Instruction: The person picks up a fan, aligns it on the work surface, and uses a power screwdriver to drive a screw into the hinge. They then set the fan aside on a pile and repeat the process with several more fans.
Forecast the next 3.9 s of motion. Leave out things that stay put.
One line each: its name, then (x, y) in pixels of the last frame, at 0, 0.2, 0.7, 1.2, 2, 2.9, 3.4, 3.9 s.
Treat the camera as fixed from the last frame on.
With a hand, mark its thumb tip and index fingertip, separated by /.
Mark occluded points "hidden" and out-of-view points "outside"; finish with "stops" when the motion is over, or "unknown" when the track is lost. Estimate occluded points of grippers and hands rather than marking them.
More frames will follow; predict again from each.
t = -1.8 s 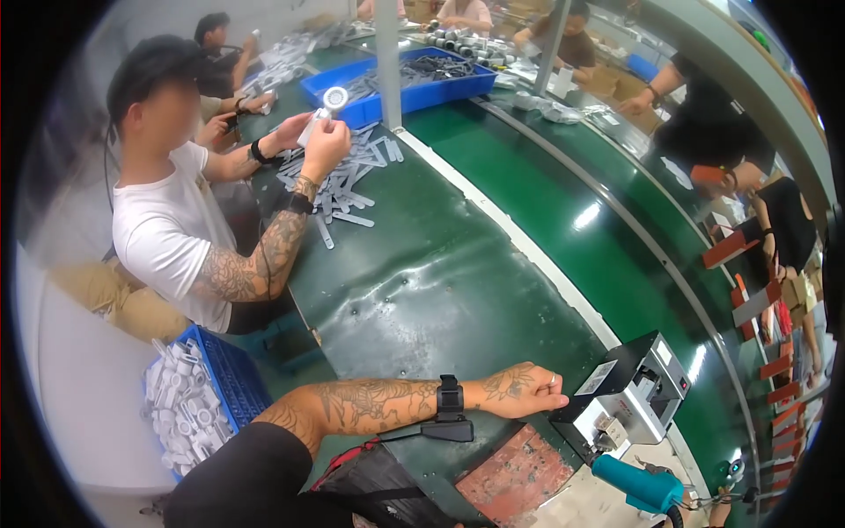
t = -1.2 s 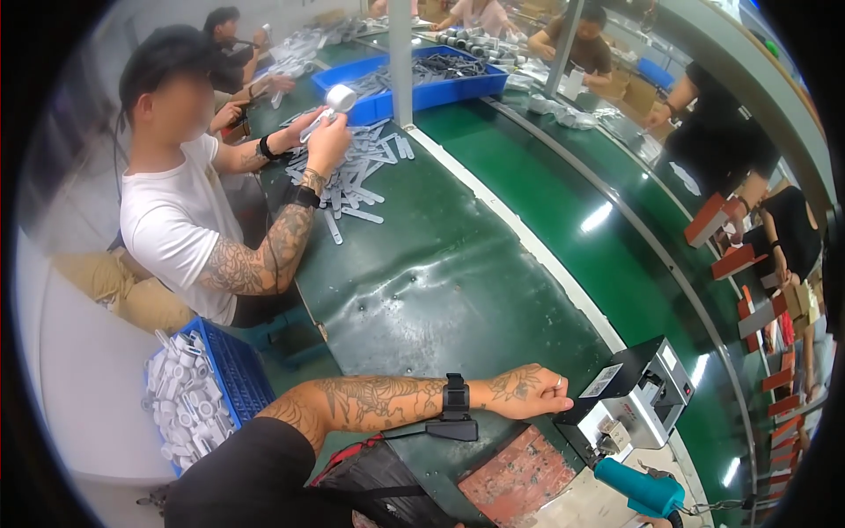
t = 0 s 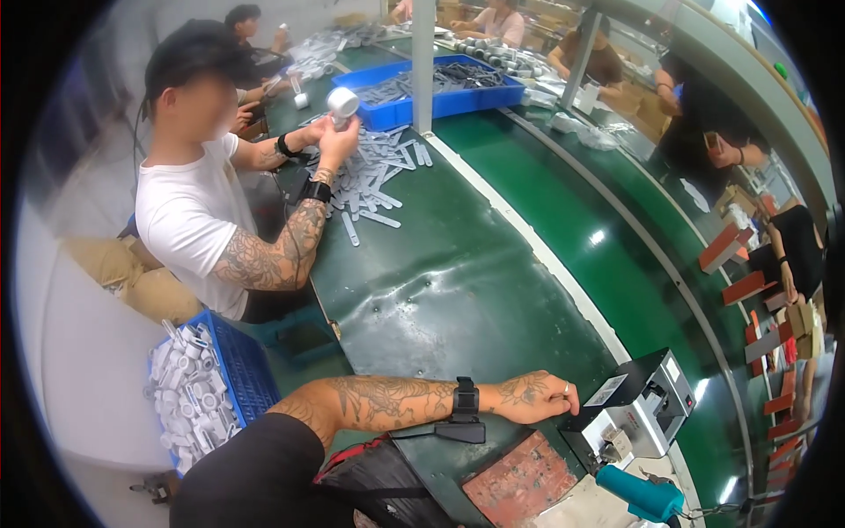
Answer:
teal power screwdriver: (639, 491) (639, 491) (639, 491) (639, 491) (639, 491) (646, 513) outside outside
white handheld folding fan: hidden hidden hidden hidden outside outside outside (645, 521)
left hand: (568, 406)/(572, 412) (568, 407)/(572, 413) (569, 406)/(574, 411) (573, 403)/(576, 409) (572, 413)/(576, 418) (562, 394)/(562, 400) outside/(618, 523) outside/(634, 508)
right hand: (469, 527)/outside (468, 527)/outside (467, 526)/outside (470, 526)/outside outside (632, 482)/(656, 469) outside outside

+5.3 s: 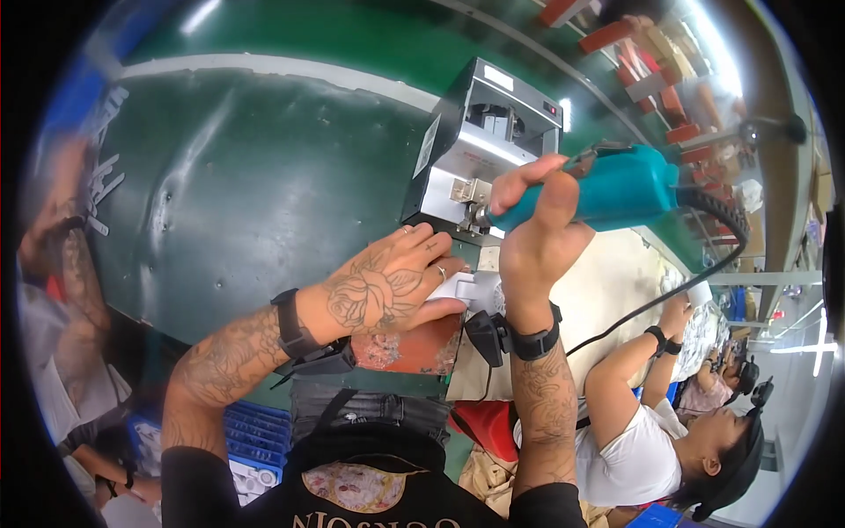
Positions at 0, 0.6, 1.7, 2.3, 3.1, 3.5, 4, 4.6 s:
teal power screwdriver: (591, 191) (602, 267) (595, 194) (596, 298) (635, 335) (616, 356) (595, 426) (588, 405)
white handheld folding fan: (465, 288) (462, 290) (466, 290) (465, 284) (474, 322) (265, 180) (268, 203) (268, 203)
left hand: (455, 309)/(458, 265) (450, 306)/(453, 263) (447, 298)/(453, 267) (444, 298)/(462, 263) (426, 335)/(441, 306) (280, 215)/(268, 179) (577, 274)/(565, 259) (571, 289)/(555, 266)
right hand: (569, 175)/(528, 163) (588, 272)/(536, 220) (569, 177)/(532, 174) (581, 306)/(533, 257) (669, 366)/(626, 299) (629, 385)/(601, 331) (589, 451)/(571, 394) (579, 431)/(569, 372)

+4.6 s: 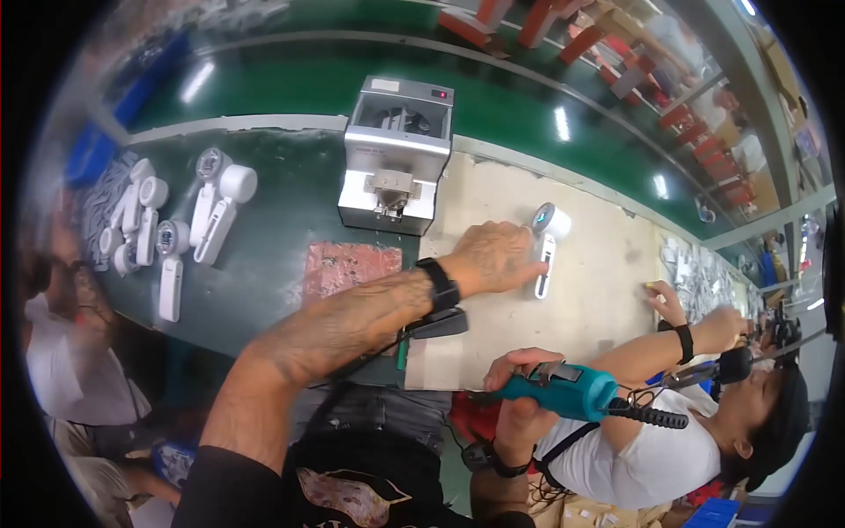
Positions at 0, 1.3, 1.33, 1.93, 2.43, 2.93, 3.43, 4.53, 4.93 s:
teal power screwdriver: (557, 389) (487, 183) (482, 171) (470, 213) (454, 230) (470, 191) (461, 180) (498, 270) (587, 229)
white handheld folding fan: (547, 246) (404, 289) (402, 291) (403, 287) (396, 290) (399, 285) (392, 285) (408, 290) (436, 299)
left hand: (538, 275)/(520, 256) (397, 302)/(399, 269) (397, 306)/(398, 269) (397, 309)/(401, 267) (394, 313)/(398, 271) (393, 308)/(396, 266) (389, 304)/(401, 267) (401, 312)/(403, 276) (419, 317)/(421, 289)
right hand: (519, 409)/(518, 349) (487, 178)/(446, 166) (466, 153)/(437, 154) (446, 197)/(431, 186) (424, 225)/(424, 225) (435, 168)/(422, 172) (437, 160)/(421, 170) (505, 268)/(480, 245) (608, 214)/(582, 201)

